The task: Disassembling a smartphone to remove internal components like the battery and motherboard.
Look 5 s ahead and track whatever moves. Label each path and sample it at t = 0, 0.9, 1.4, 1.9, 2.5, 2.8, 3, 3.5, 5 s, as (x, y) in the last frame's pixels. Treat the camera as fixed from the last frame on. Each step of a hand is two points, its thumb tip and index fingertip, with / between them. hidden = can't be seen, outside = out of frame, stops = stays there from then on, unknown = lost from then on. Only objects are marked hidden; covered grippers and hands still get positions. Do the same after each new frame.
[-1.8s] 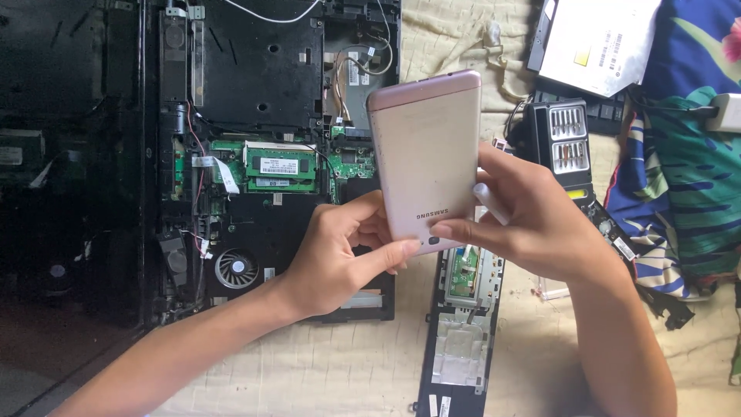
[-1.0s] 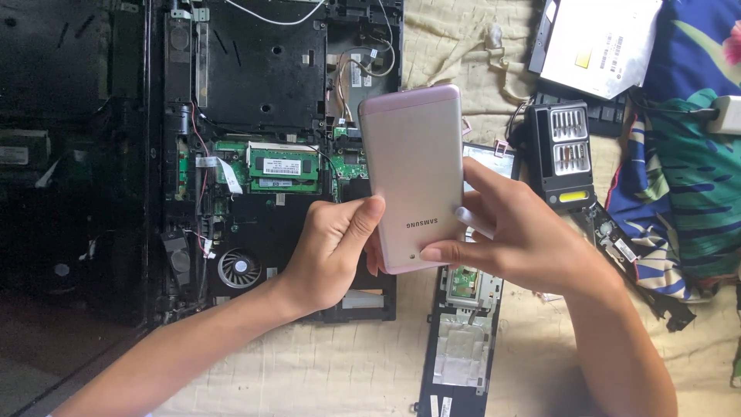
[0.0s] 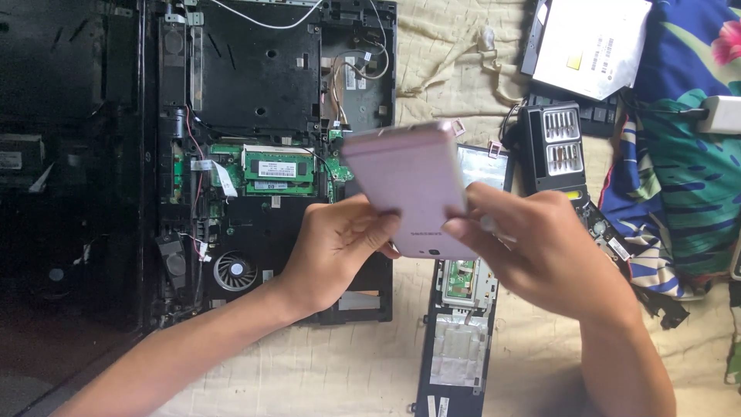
pink Samsung smartphone: (413, 191) (390, 194) (383, 199) (389, 198) (390, 230) (387, 234) (390, 234) (389, 226) (344, 191)
small white screwdriver: (492, 226) (465, 238) (453, 244) (461, 245) (470, 247) (648, 138) (676, 123) (676, 118) hidden
left hand: (394, 226)/(400, 228) (366, 197)/(370, 228) (397, 226)/(394, 213) (384, 212)/(396, 222) (383, 208)/(391, 212) (384, 209)/(391, 211) (402, 232)/(399, 203) (389, 214)/(392, 193) (330, 178)/(337, 164)
right hand: (453, 232)/(456, 240) (436, 249)/(450, 243) (432, 259)/(448, 250) (429, 251)/(458, 249) (439, 263)/(462, 249) (592, 133)/(614, 147) (624, 113)/(643, 132) (628, 118)/(646, 118) (452, 142)/(455, 141)

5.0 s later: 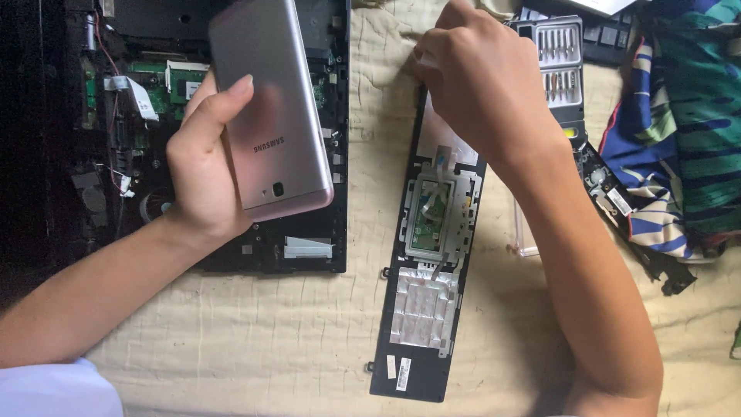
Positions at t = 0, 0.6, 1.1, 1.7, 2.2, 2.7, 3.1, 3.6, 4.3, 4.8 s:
pink Samsung smartphone: (272, 107) (282, 105) (302, 100) (280, 153) (295, 187) (282, 167) (256, 136) (292, 139) (339, 115) (331, 103)
larger pink SIM tray: hidden (488, 48) (340, 107) (304, 149) (328, 124) (353, 96) (293, 206) hidden hidden (458, 62)
small white screwdriver: hidden (545, 31) (398, 117) (356, 160) (386, 157) hidden hidden hidden (536, 123) (552, 109)
left hand: (246, 83)/(265, 73) (302, 152)/(263, 56) (287, 130)/(266, 32) (266, 178)/(304, 64) (324, 178)/(305, 131) (275, 117)/(283, 110) (219, 80)/(224, 66) (261, 107)/(242, 97) (303, 143)/(302, 111) (303, 135)/(299, 105)
right hand: (424, 64)/(429, 64) (484, 17)/(490, 37) (348, 126)/(359, 125) (307, 170)/(318, 187) (358, 158)/(339, 175) (350, 117)/(349, 145) (293, 217)/(313, 235) (359, 198)/(362, 204) (451, 110)/(441, 99) (461, 82)/(489, 24)

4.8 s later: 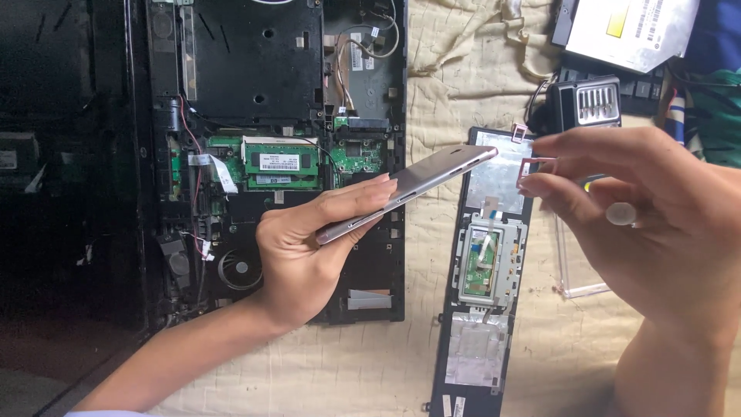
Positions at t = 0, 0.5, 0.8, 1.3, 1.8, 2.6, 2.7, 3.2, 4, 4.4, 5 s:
pink Samsung smartphone: (408, 192) (426, 201) stops
larger pink SIM tray: (536, 174) (462, 207) (418, 227) hidden hidden hidden hidden (384, 247) stops
small white screwdriver: (622, 214) (539, 257) (491, 282) hidden hidden hidden hidden hidden hidden hidden hidden
left hand: (380, 217)/(383, 198) (397, 235)/(404, 200) (397, 235)/(405, 201) (389, 233)/(407, 208) (388, 231)/(405, 208) (389, 236)/(403, 206) (387, 234)/(403, 208) (390, 232)/(405, 208) stops
right hand: (529, 178)/(559, 136) (440, 228)/(446, 229) (445, 227)/(436, 221) (403, 264)/(393, 243) (409, 280)/(394, 254) (391, 281)/(379, 264) (386, 285)/(376, 267) (401, 267)/(395, 260) (409, 235)/(405, 250) (404, 240)/(404, 255) (407, 260)/(401, 249)

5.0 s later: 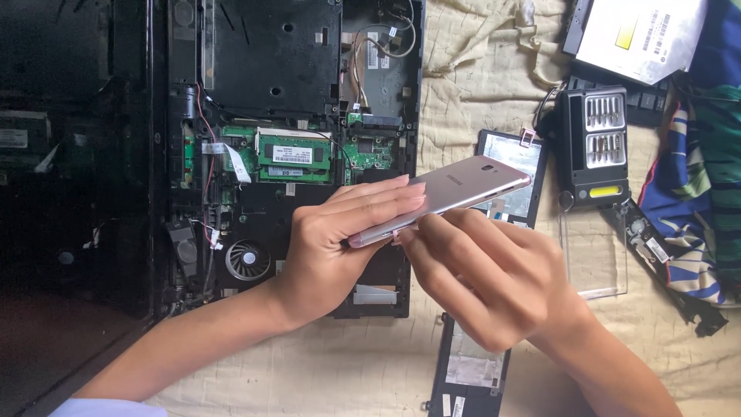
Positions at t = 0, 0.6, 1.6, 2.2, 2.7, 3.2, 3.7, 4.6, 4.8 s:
smaller pink SIM tray: (527, 137) (527, 137) (527, 137) (527, 137) (527, 137) (546, 139) hidden hidden hidden
left hand: (405, 228)/(418, 200) (404, 228)/(418, 199) (392, 214)/(409, 191) (399, 219)/(412, 198) (406, 220)/(414, 191) stops
right hand: (423, 247)/(415, 237) (416, 235)/(413, 234) (409, 276)/(378, 211) (414, 294)/(395, 218) (536, 143)/(543, 116) (556, 138)/(545, 146) (470, 230)/(448, 211) (461, 208)/(447, 205) (453, 205)/(446, 201)

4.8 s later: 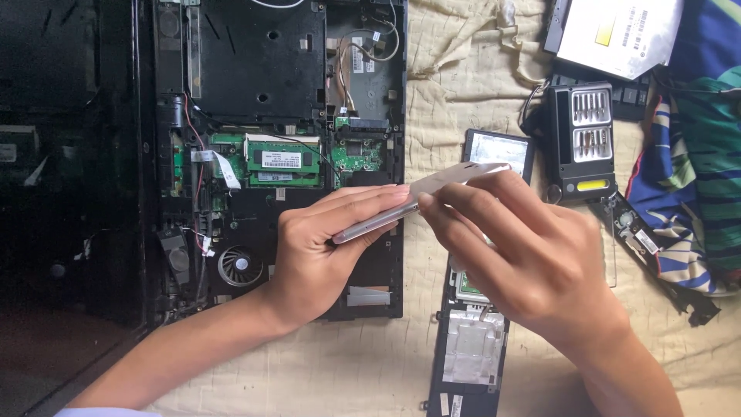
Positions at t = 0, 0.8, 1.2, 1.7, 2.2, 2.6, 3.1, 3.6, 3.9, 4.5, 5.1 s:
pink Samsung smartphone: (421, 200) (421, 201) (416, 203) (419, 204) (419, 206) (418, 206) (418, 201) (416, 207) (419, 206) (401, 214) (412, 207)
small white screwdriver: hidden hidden hidden (475, 278) (480, 271) (472, 290) hidden hidden hidden (620, 156) (636, 147)
left hand: (396, 225)/(405, 196) (393, 224)/(402, 195) (392, 224)/(398, 195) (392, 226)/(401, 198) (394, 227)/(400, 199) (392, 227)/(401, 200) (392, 223)/(400, 195) (389, 228)/(398, 201) (389, 227)/(398, 200) (360, 202)/(344, 150) (356, 219)/(340, 158)
right hand: (436, 204)/(430, 202) (506, 227)/(447, 203) (460, 256)/(420, 185) (459, 255)/(447, 182) (461, 248)/(452, 178) (447, 271)/(438, 196) (483, 228)/(505, 165) (400, 244)/(420, 179) (404, 259)/(411, 182) (581, 161)/(590, 127) (595, 149)/(607, 151)

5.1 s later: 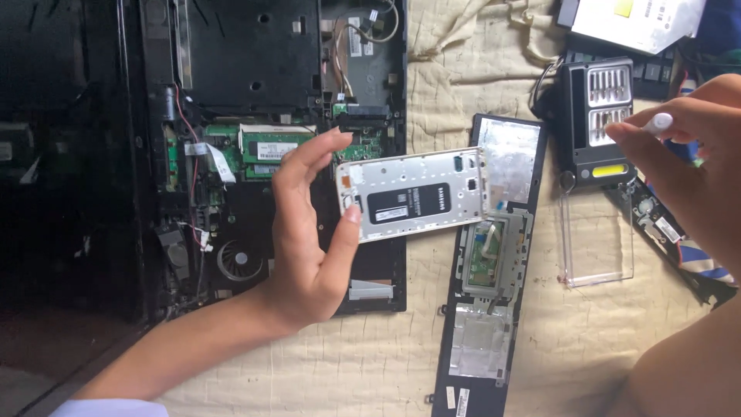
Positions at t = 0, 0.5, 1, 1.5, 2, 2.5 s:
small white screwdriver: (656, 124) (653, 138) (691, 140) (681, 144) stops
left hand: (351, 209)/(331, 144) (413, 270)/(409, 285) (401, 252)/(416, 244) (401, 255)/(414, 244) stops
right hand: (611, 127)/(624, 129) (615, 144)/(625, 146) (622, 145)/(662, 154) (624, 133)/(638, 138) (626, 130)/(636, 129) (623, 135)/(635, 128)

